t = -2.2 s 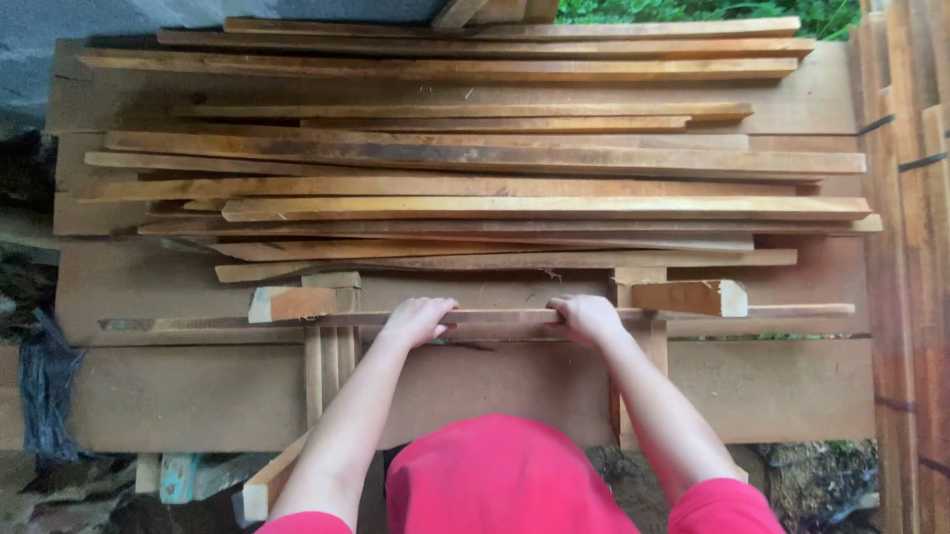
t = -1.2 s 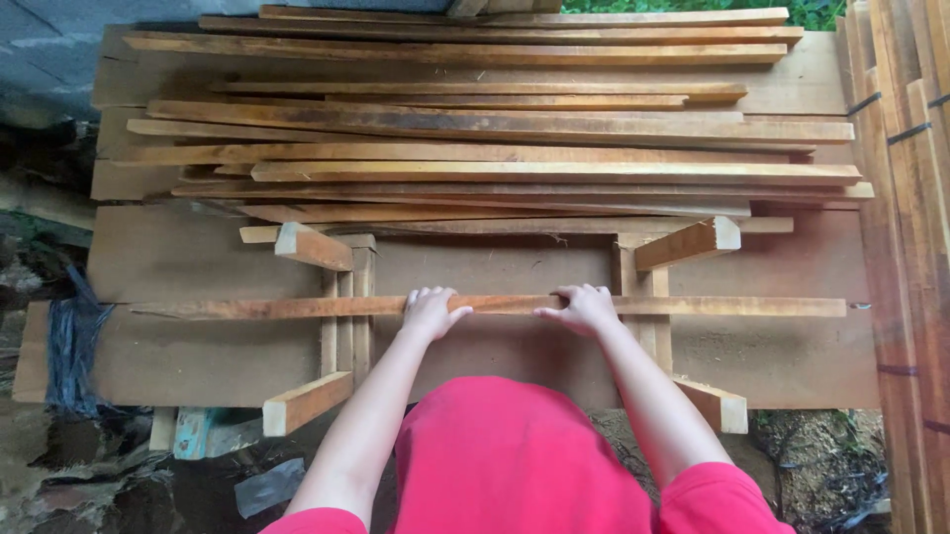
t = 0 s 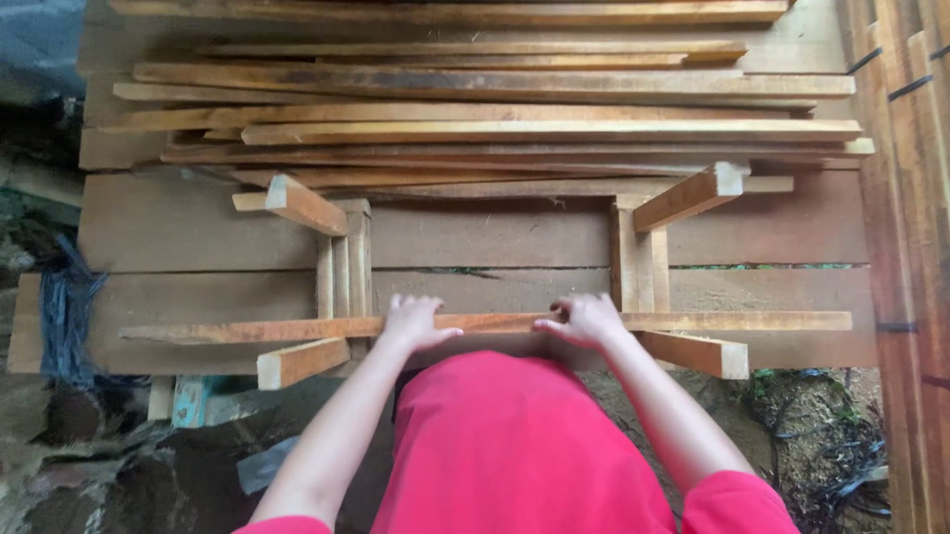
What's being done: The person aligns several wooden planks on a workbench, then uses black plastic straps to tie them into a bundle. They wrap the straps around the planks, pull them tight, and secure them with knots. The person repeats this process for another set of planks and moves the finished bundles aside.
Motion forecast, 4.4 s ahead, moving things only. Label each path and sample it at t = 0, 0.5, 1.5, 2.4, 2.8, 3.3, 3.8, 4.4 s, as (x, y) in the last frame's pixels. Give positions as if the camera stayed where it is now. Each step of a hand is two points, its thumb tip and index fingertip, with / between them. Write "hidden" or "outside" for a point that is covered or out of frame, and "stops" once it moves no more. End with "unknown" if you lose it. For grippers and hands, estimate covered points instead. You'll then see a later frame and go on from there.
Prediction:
pale yellow wooden plank: (549, 132) (549, 132) (549, 132) (549, 132) (549, 132) (540, 129) (506, 198) (488, 240)
left hand: (458, 331)/(442, 309) (451, 332)/(438, 323) (458, 338)/(436, 324) (458, 316)/(441, 320) (464, 175)/(451, 147) (462, 151)/(455, 108) (448, 214)/(441, 205) (461, 252)/(466, 233)
right hand: (539, 324)/(554, 314) (544, 338)/(559, 319) (535, 336)/(552, 318) (525, 302)/(543, 315) (555, 147)/(581, 115) (549, 140)/(549, 109) (557, 202)/(568, 187) (538, 250)/(537, 229)

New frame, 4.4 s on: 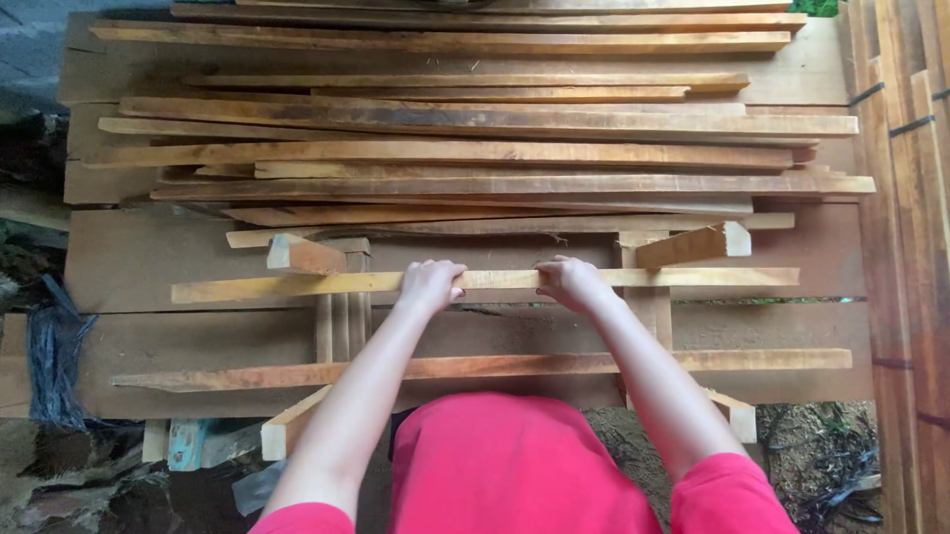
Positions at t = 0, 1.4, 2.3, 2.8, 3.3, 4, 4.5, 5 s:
pale yellow wooden plank: (487, 279) (507, 343) stops
left hand: (460, 293)/(464, 272) (470, 364)/(462, 336) (470, 366)/(460, 339) (466, 367)/(457, 337) (468, 366)/(457, 340) (471, 367)/(457, 341) (470, 345)/(454, 338) (420, 141)/(410, 110)
right hand: (538, 292)/(536, 270) (506, 355)/(524, 345) (503, 360)/(526, 350) (508, 348)/(517, 333) (505, 362)/(520, 338) (499, 361)/(527, 351) (515, 278)/(526, 282) (533, 138)/(543, 108)

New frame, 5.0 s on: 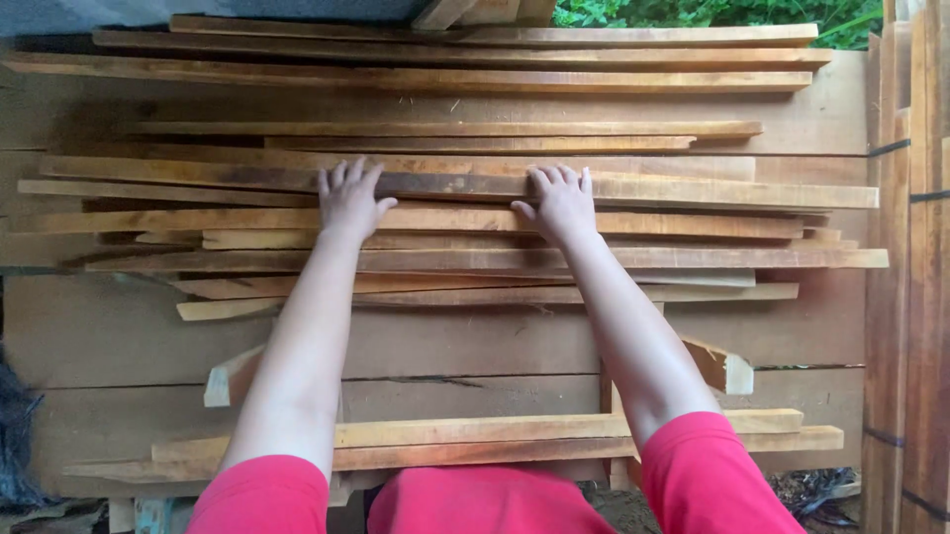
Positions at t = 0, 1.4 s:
dark-stained wooden plank: (460, 184) (487, 358)
left hand: (393, 204)/(381, 168) (402, 363)/(397, 346)
right hand: (519, 206)/(530, 171) (534, 367)/(535, 340)

